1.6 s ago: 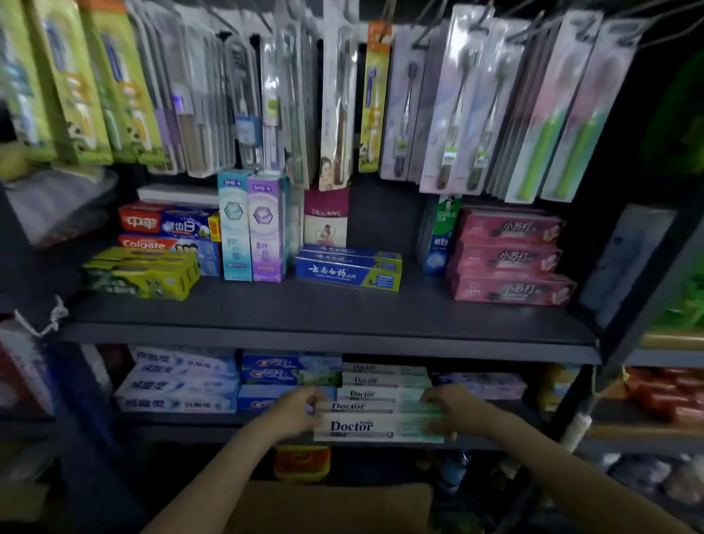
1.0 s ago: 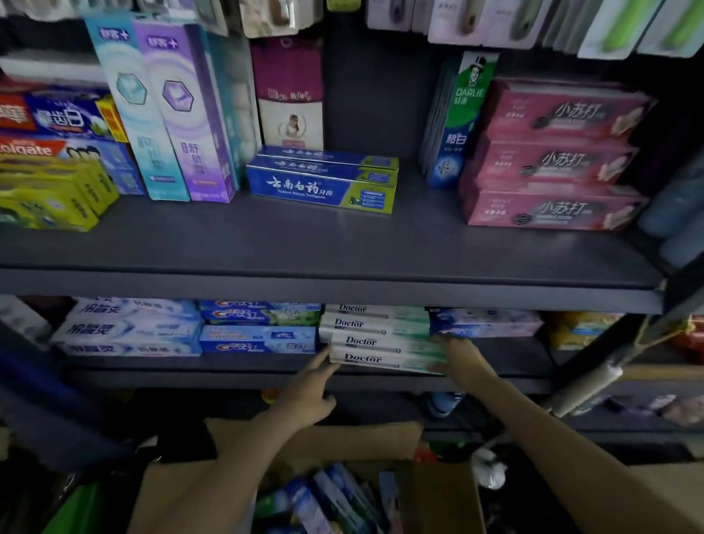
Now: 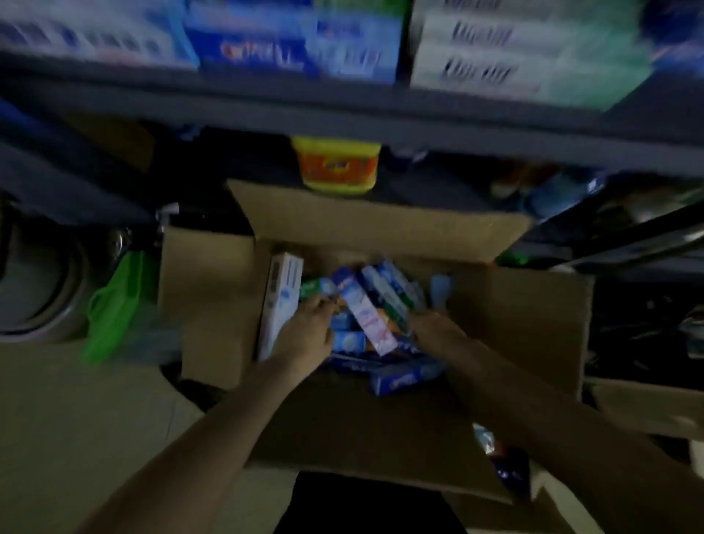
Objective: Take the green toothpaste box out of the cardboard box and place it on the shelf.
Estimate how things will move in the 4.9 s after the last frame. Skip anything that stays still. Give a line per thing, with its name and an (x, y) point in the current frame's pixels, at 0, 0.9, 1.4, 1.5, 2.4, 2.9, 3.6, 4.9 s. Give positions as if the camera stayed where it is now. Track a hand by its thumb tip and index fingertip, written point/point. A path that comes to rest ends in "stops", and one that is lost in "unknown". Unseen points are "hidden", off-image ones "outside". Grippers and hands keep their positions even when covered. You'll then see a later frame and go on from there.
green and blue Darlie toothpaste box: (385, 295) (383, 301) outside hidden hidden hidden hidden hidden
left hand: (330, 322)/(339, 302) (374, 301)/(375, 296) unknown
right hand: (404, 333)/(405, 315) (400, 351)/(386, 319) unknown

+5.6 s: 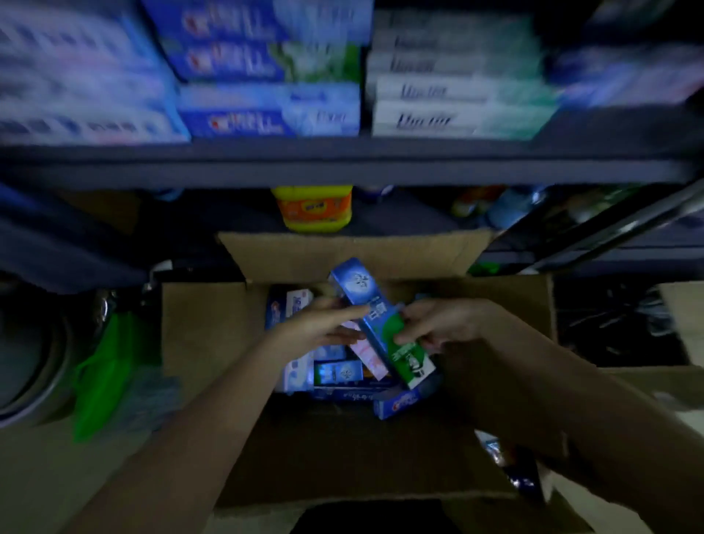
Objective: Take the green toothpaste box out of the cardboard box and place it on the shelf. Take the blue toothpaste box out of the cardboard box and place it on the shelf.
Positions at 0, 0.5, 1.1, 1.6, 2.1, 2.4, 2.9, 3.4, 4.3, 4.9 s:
green and blue Darlie toothpaste box: (382, 324) outside hidden outside outside outside outside stops
blue and pink Crest toothpaste box: (365, 350) (365, 350) (365, 350) (365, 350) (365, 350) (365, 350) (365, 350) (365, 350) (340, 339) outside
right hand: (396, 343)/(397, 341) outside unknown

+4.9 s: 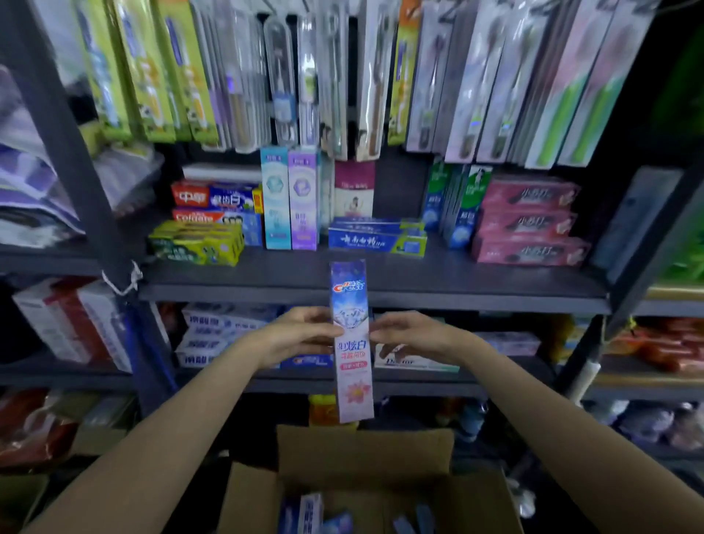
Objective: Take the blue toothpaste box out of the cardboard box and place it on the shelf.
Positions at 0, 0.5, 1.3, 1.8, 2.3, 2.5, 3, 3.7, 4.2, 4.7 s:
blue and pink Crest toothpaste box: (352, 341) (362, 278) (387, 216) (383, 229) (380, 288) (381, 340) (405, 378) (498, 337) (495, 336) (491, 336)
left hand: (343, 334)/(351, 321) (355, 253)/(360, 255) (370, 209)/(372, 206) (373, 220)/(368, 213) (331, 286)/(332, 285) (323, 340)/(327, 338) (358, 362)/(358, 360) (449, 360)/(451, 344) (432, 371)/(434, 352) (361, 510)/(366, 492)
right hand: (368, 338)/(364, 337) (351, 293)/(346, 292) (442, 254)/(453, 225) (432, 249)/(428, 243) (432, 284)/(428, 281) (432, 335)/(438, 337) (453, 383)/(457, 385) (533, 348)/(516, 337) (520, 346)/(509, 339) (412, 520)/(405, 510)

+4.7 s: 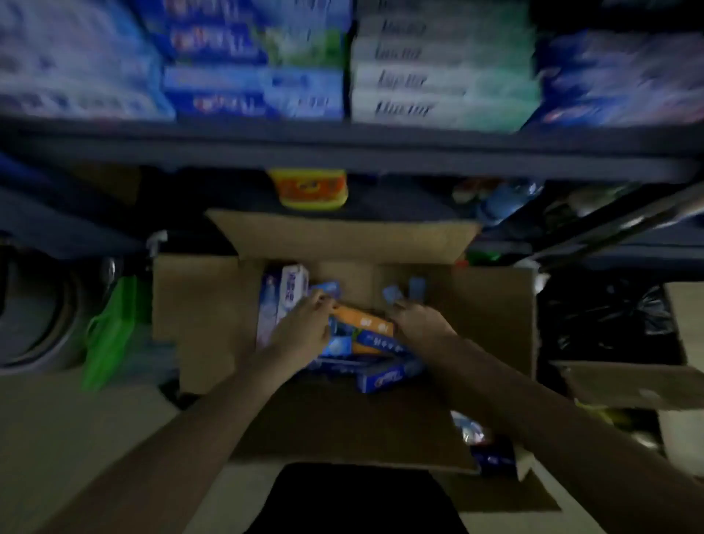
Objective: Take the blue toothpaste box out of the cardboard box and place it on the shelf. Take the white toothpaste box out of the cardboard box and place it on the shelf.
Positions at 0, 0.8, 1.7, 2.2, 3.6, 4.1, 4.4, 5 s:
blue Crest toothpaste box: (392, 374) (336, 367) hidden outside (234, 60) stops
white toothpaste box with blue Chinese lettering: (292, 295) (292, 295) (292, 295) (292, 295) (292, 295) (292, 295) (292, 295) (274, 317)
left hand: (329, 319)/(338, 297) (292, 318)/(291, 309) unknown
right hand: (395, 324)/(388, 310) (300, 339)/(306, 324) unknown

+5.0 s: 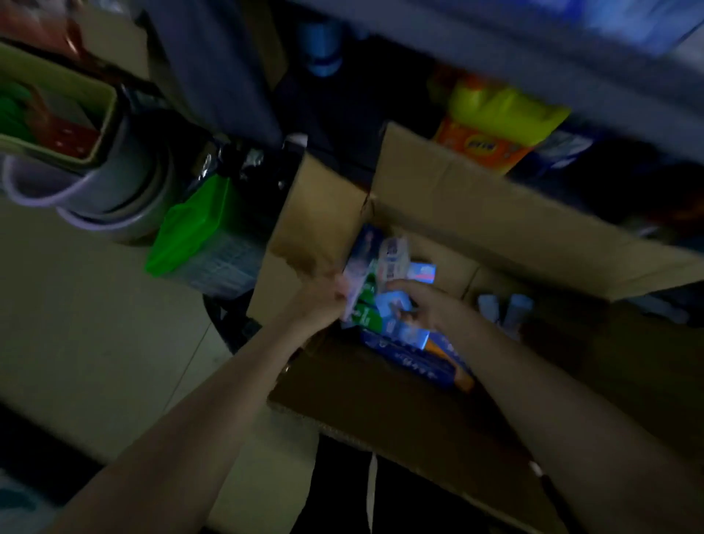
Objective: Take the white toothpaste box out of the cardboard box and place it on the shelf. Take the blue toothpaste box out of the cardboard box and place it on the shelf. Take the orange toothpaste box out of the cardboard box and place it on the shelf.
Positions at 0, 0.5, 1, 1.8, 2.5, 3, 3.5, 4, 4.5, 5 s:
white toothpaste box with blue Chinese lettering: (392, 275) outside outside hidden hidden outside stops
blue and pink Crest toothpaste box: (359, 271) (359, 271) (359, 271) (359, 271) (387, 260) (608, 134) outside outside outside outside
left hand: (347, 299)/(350, 300) outside (227, 50)/outside (351, 302)/(360, 290) (349, 278)/(355, 253) (499, 118)/(495, 34) outside outside outside (679, 207)/outside
right hand: (384, 288)/(387, 292) (514, 16)/outside outside (398, 297)/(399, 286) (376, 277)/(379, 280) outside unknown

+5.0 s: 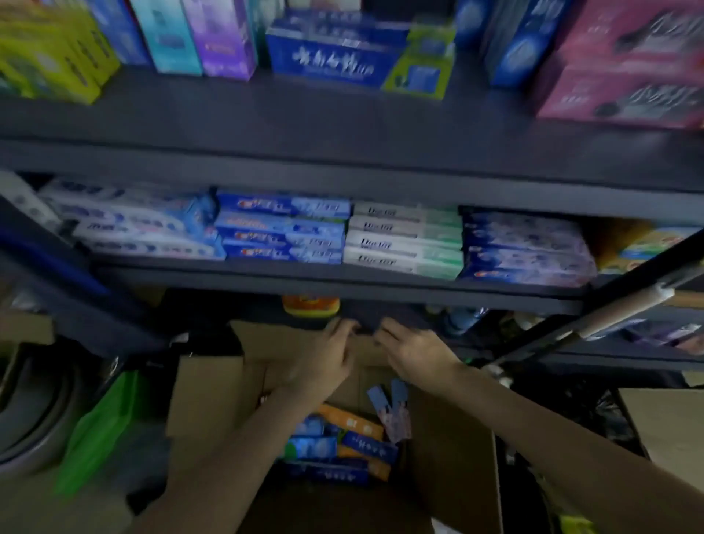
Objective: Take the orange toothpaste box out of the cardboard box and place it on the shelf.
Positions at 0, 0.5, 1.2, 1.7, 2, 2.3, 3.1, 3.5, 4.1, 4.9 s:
orange toothpaste box: (350, 422) (350, 422) (336, 429) (244, 309) (145, 127) (82, 37) outside outside outside hidden
left hand: (349, 344)/(358, 319) (272, 452)/(275, 429) (302, 420)/(298, 392) (182, 230)/(199, 221) (124, 181)/(147, 157) (72, 99)/(94, 74) (113, 19)/outside (115, 29)/(117, 5) (138, 37)/outside (283, 377)/(293, 356)
right hand: (391, 359)/(377, 340) (345, 445)/(348, 429) (343, 442)/(332, 428) (245, 346)/(218, 314) (126, 171)/(118, 126) (72, 81)/(73, 30) (145, 73)/(160, 48) (143, 51)/(164, 35) (152, 37)/(175, 16) (329, 381)/(335, 379)

